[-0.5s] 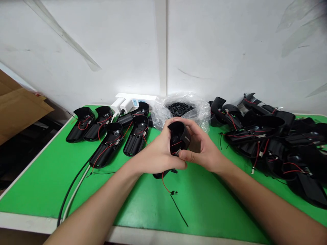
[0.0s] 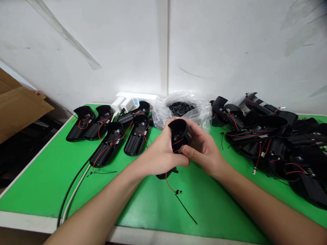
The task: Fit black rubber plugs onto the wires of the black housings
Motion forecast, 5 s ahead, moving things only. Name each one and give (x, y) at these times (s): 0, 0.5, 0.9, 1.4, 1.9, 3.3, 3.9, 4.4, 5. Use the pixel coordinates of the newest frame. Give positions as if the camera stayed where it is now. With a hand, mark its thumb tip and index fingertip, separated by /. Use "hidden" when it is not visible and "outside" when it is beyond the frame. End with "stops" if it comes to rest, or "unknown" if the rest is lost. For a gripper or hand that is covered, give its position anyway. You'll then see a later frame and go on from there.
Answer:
black housing with red wire: (176, 143) (181, 136) (198, 146) (208, 154) (212, 159) (185, 147) (117, 126) (54, 168) (66, 161)
left hand: (194, 160)/(188, 127) (190, 143)/(180, 114) (192, 157)/(199, 129) (192, 167)/(200, 145) (189, 170)/(202, 147) (192, 141)/(184, 123) (137, 111)/(131, 114) (68, 151)/(56, 140) (97, 133)/(100, 120)
right hand: (180, 148)/(176, 120) (193, 133)/(184, 110) (216, 110)/(198, 116) (187, 132)/(182, 143) (187, 136)/(190, 153) (193, 134)/(183, 114) (196, 122)/(187, 121) (184, 135)/(177, 136) (183, 137)/(177, 136)

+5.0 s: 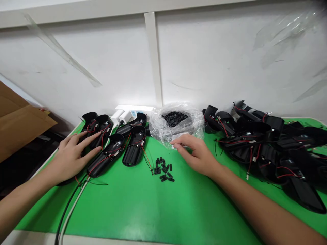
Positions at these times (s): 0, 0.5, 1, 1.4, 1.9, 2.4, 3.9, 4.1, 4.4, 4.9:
black housing with red wire: (69, 174) (73, 157) stops
black housing with red wire: (217, 120) (217, 120) (218, 120) (218, 112) (173, 129) (179, 146) (183, 139) (182, 139) (180, 141) (180, 142)
left hand: (98, 146)/(101, 133) (97, 140)/(98, 125) (212, 113)/(199, 110) (209, 101)/(202, 111) (175, 104)/(169, 122) (172, 128)/(163, 135) (182, 138)/(186, 130) (183, 136)/(182, 130) (183, 136)/(182, 133) (184, 136)/(182, 135)
right hand: (177, 146)/(172, 146) (176, 148)/(171, 147) (176, 150)/(171, 152) (177, 149)/(177, 155) (185, 136)/(179, 128) (185, 130)/(173, 122) (189, 128)/(184, 128) (189, 128)/(181, 126) (186, 131)/(177, 122) (186, 132)/(177, 123)

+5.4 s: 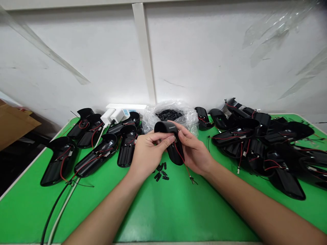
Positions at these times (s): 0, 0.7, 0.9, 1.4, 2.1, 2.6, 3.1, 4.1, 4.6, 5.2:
black housing with red wire: (172, 142) (171, 139) (166, 140) (146, 130) (150, 130) (157, 138) (159, 138) (160, 141) stops
small black rubber plug: hidden hidden hidden (165, 166) (166, 152) (168, 141) stops
left hand: (177, 135)/(174, 135) (180, 134)/(165, 128) (175, 130)/(164, 126) (150, 123)/(147, 128) (158, 123)/(152, 126) (166, 135)/(158, 130) (167, 136)/(160, 130) (167, 136)/(155, 135) (166, 137)/(154, 135) (168, 137)/(158, 136)
right hand: (177, 131)/(168, 122) (180, 128)/(173, 117) (176, 132)/(170, 118) (169, 168)/(162, 168) (165, 154)/(165, 156) (168, 147)/(171, 139) (168, 142)/(170, 136) (168, 140)/(171, 140) (169, 141)/(172, 140) (169, 146)/(172, 138)

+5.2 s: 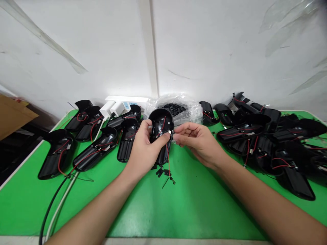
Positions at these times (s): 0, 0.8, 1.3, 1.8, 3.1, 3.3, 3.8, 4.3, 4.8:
black housing with red wire: (161, 135) (173, 141) (171, 141) (171, 140) (172, 141) (172, 141) (180, 146) (198, 153) (192, 150)
left hand: (172, 132)/(160, 130) (188, 162)/(186, 141) (194, 163)/(183, 145) (190, 158)/(185, 136) (193, 155)/(185, 143) (191, 155)/(186, 140) (193, 153)/(186, 135) (185, 169)/(192, 143) (183, 174)/(192, 157)
right hand: (173, 141)/(176, 132) (173, 157)/(173, 119) (171, 158)/(174, 121) (170, 154)/(173, 121) (172, 149)/(172, 121) (173, 148)/(172, 121) (210, 109)/(187, 115) (179, 132)/(174, 141) (178, 149)/(189, 154)

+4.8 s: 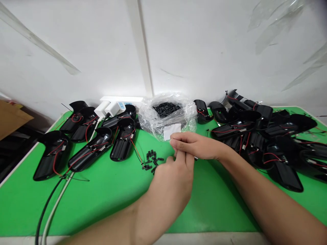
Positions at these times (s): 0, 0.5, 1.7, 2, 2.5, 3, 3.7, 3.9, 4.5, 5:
black housing with red wire: (185, 148) (178, 144) (169, 150) (156, 141) (155, 141) (154, 140) (154, 141) (154, 139) (155, 139) (153, 137)
left hand: (177, 171)/(187, 155) (186, 149)/(180, 130) (178, 141)/(171, 132) (163, 132)/(158, 126) (165, 132)/(161, 130) (162, 130)/(157, 130) (164, 133)/(157, 133) (165, 129)/(157, 129) (173, 133)/(161, 127) (173, 130)/(160, 125)
right hand: (170, 146)/(182, 152) (191, 109)/(174, 119) (192, 116)/(175, 113) (172, 145)/(164, 118) (172, 141)/(163, 120) (168, 139)/(165, 130) (167, 137)/(170, 139) (168, 138)/(167, 138) (172, 137)/(167, 135) (175, 137)/(170, 125)

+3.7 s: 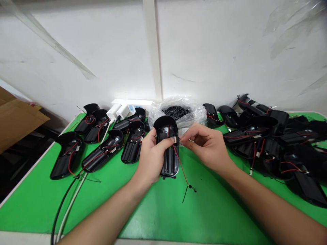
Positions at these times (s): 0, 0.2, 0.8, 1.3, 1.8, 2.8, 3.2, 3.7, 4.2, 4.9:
black housing with red wire: (168, 145) (167, 143) (169, 143) (168, 140) (90, 125) (95, 131) stops
black housing with red wire: (213, 116) (213, 116) (213, 116) (213, 116) (213, 116) (221, 107) (177, 128) (179, 128) (179, 137) (181, 142)
left hand: (176, 136)/(168, 136) (177, 133)/(169, 133) (187, 137)/(173, 130) (187, 134)/(173, 129) (107, 124)/(84, 108) (119, 124)/(98, 100) (156, 99)/(178, 111) (174, 129)/(176, 118) (182, 140)/(180, 121) (184, 134)/(182, 126)
right hand: (179, 141)/(183, 143) (180, 141)/(180, 142) (184, 141)/(180, 139) (187, 141)/(184, 129) (192, 134)/(186, 130) (218, 118)/(217, 107) (191, 147)/(192, 131) (189, 135)/(196, 105) (187, 138)/(192, 108) (186, 141)/(187, 111)

